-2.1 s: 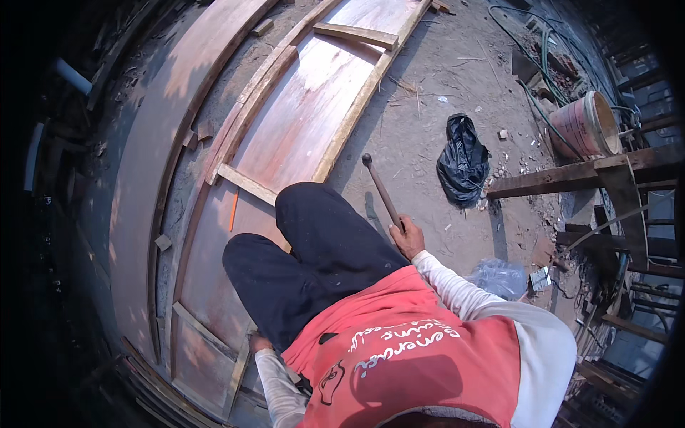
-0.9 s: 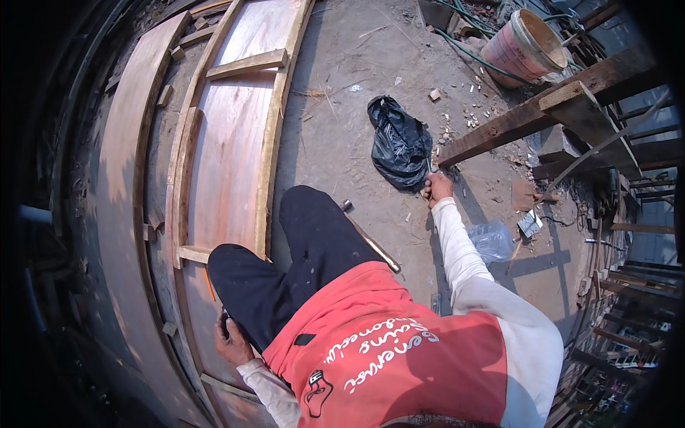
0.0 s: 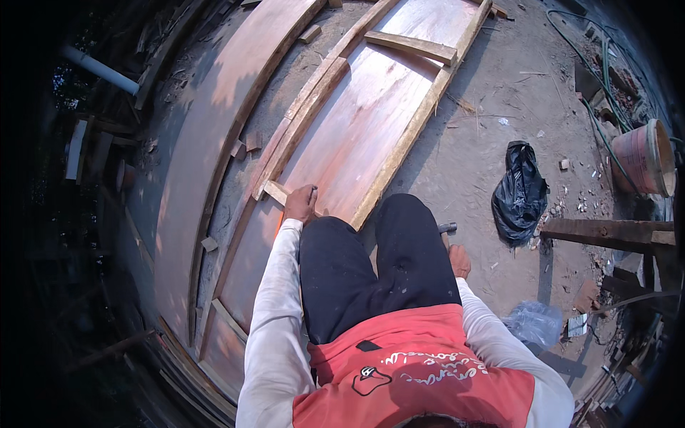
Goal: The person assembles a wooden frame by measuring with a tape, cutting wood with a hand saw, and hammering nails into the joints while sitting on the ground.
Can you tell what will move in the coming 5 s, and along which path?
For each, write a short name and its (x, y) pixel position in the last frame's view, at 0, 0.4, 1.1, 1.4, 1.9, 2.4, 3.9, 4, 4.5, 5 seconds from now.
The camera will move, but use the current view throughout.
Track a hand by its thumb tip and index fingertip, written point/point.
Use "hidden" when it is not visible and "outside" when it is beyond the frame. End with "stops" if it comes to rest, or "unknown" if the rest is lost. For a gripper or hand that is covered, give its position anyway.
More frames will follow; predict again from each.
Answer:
ball-peen hammer with wooden handle: (447, 239) (451, 266) (444, 255) (409, 313) (367, 320) (363, 307) (355, 319) (351, 315) (386, 324) (399, 311)
steel nail: (314, 193) (332, 205) (329, 193) (391, 237) (372, 246) (369, 247) stops
left hand: (320, 191)/(317, 188) (332, 212)/(329, 209) (328, 196)/(326, 194) (384, 228)/(388, 227) (365, 245)/(368, 242) (364, 244)/(367, 241) (301, 362)/(314, 339) (319, 352)/(330, 334) (324, 319)/(328, 308) (321, 321)/(327, 309)
right hand: (444, 253)/(452, 253) (443, 267)/(456, 264) (439, 259)/(449, 259) (414, 307)/(411, 306) (354, 320)/(348, 321) (347, 310)/(341, 310) (328, 326)/(327, 330) (324, 325)/(320, 329) (368, 327)/(363, 331) (382, 313)/(374, 318)

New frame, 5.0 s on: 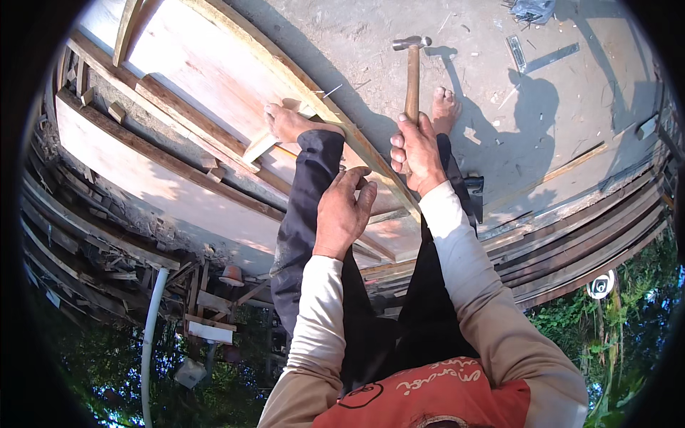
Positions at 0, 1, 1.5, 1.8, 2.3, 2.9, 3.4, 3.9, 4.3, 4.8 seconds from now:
ball-peen hammer with wooden handle: (412, 94) (453, 88) (410, 101) (463, 88) (365, 113) (419, 84) (466, 78) (452, 101) (489, 96) (377, 101)
left hand: (371, 188)/(365, 173) (376, 187)/(368, 172) (385, 185)/(376, 168) (379, 187)/(371, 169) (378, 183)/(367, 163) (370, 184)/(360, 164) (375, 183)/(364, 164) (380, 178)/(370, 158) (380, 181)/(370, 164) (372, 176)/(364, 159)
right hand: (401, 116)/(403, 125) (428, 105)/(426, 113) (385, 122)/(388, 126) (435, 100)/(432, 100) (360, 136)/(363, 141) (416, 113)/(413, 123) (442, 87)/(433, 99) (442, 101)/(426, 105) (459, 93)/(449, 96) (400, 110)/(398, 117)

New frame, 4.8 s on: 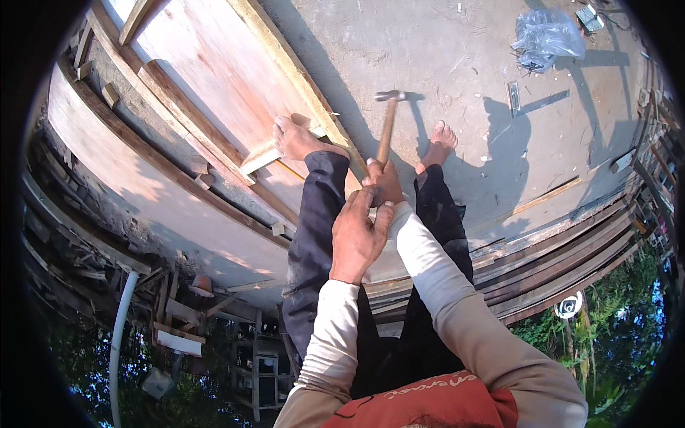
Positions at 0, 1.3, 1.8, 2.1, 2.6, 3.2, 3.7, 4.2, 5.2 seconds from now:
ball-peen hammer with wooden handle: (386, 133) (271, 221) (257, 225) (312, 207) (300, 125) (321, 117) (308, 63) (251, 146) (264, 128)
steel nail: hidden hidden hidden (377, 47) hidden hidden (289, 267) (266, 213) (282, 232)
left hand: (390, 206)/(380, 190) (271, 223)/(294, 208) (257, 225)/(280, 209) (308, 189)/(289, 171) (293, 106)/(299, 93) (300, 208)/(303, 190) (284, 268)/(280, 260) (265, 214)/(264, 211) (280, 234)/(282, 230)
right hand: (408, 144)/(403, 149) outside outside (371, 38)/(375, 20) (322, 91)/(323, 99) (367, 123)/(386, 109) (336, 62)/(348, 37) (258, 160)/(274, 133) (272, 147)/(288, 134)

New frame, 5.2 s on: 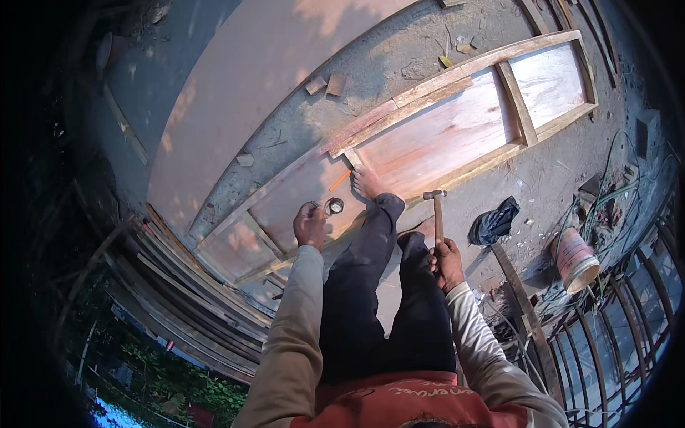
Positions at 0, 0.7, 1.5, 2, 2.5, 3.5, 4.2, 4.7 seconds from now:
ball-peen hammer with wooden handle: (439, 227) (383, 260) (380, 282) (336, 258) (324, 193) (332, 175) (332, 177) (334, 191)
steel nail: (318, 208) (301, 148) (279, 57) (366, 147) (362, 150) stops
left hand: (317, 207)/(317, 204) (227, 237)/(224, 233) (289, 59)/(289, 59) (366, 152)/(369, 148) (359, 152)/(363, 149) stops
right hand: (437, 240)/(436, 239) (379, 265)/(378, 266) (351, 299)/(360, 282) (316, 258)/(319, 251) (304, 193)/(305, 193) (309, 175)/(309, 177) (313, 175)/(311, 177) (321, 186)/(320, 189)

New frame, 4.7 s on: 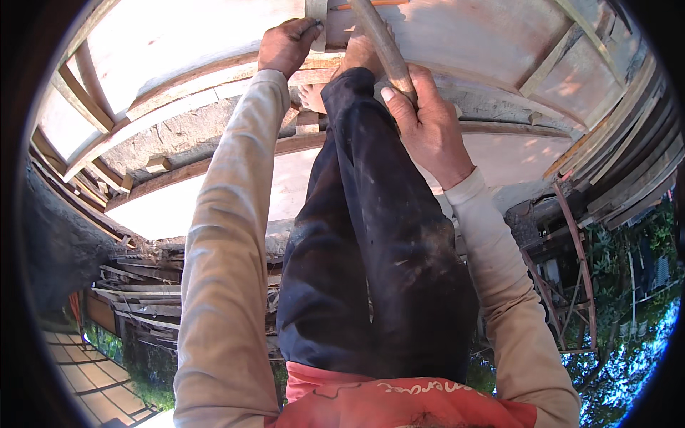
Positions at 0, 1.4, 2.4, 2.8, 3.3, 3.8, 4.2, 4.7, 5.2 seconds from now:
ball-peen hammer with wooden handle: (385, 51) (372, 38) (368, 52) (367, 66) (363, 50) (332, 99) (370, 57) outside outside
left hand: (321, 30)/(314, 25) (306, 45)/(301, 38) (355, 247)/(343, 229) (366, 245)/(353, 229) (370, 244)/(356, 228) stops
right hand: (387, 97)/(402, 74) (382, 93)/(396, 80) (368, 98)/(380, 102) (377, 95)/(392, 97) (377, 94)/(391, 93) (371, 152)/(384, 146) (386, 111)/(395, 108) (388, 59)/(403, 62) (395, 67)/(415, 64)

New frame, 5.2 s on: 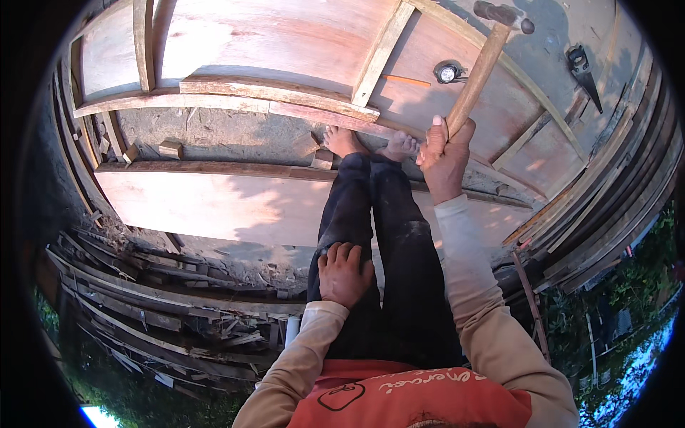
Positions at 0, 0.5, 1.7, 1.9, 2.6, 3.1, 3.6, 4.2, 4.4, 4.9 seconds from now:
ball-peen hammer with wooden handle: (475, 83) (381, 129) (442, 215) (439, 197) (471, 162) (88, 78) outside outside outside outside
short wooden crosspiece: (143, 41) (143, 41) (143, 41) (143, 41) (143, 41) (143, 41) (143, 41) (159, 38) (160, 41) (165, 44)
left hand: (368, 263)/(358, 248) (365, 261)/(355, 246) (374, 246)/(361, 233) (374, 247)/(361, 234) (285, 221)/(274, 205) (184, 185)/(190, 179) (157, 51)/(146, 56) (175, 32)/(163, 30) (175, 31)/(167, 29) (178, 36)/(174, 32)
right hand: (422, 131)/(431, 132) (383, 161)/(395, 163) (439, 235)/(443, 237) (443, 229)/(446, 226) (465, 182)/(468, 186) (80, 105)/(103, 102) outside outside outside outside

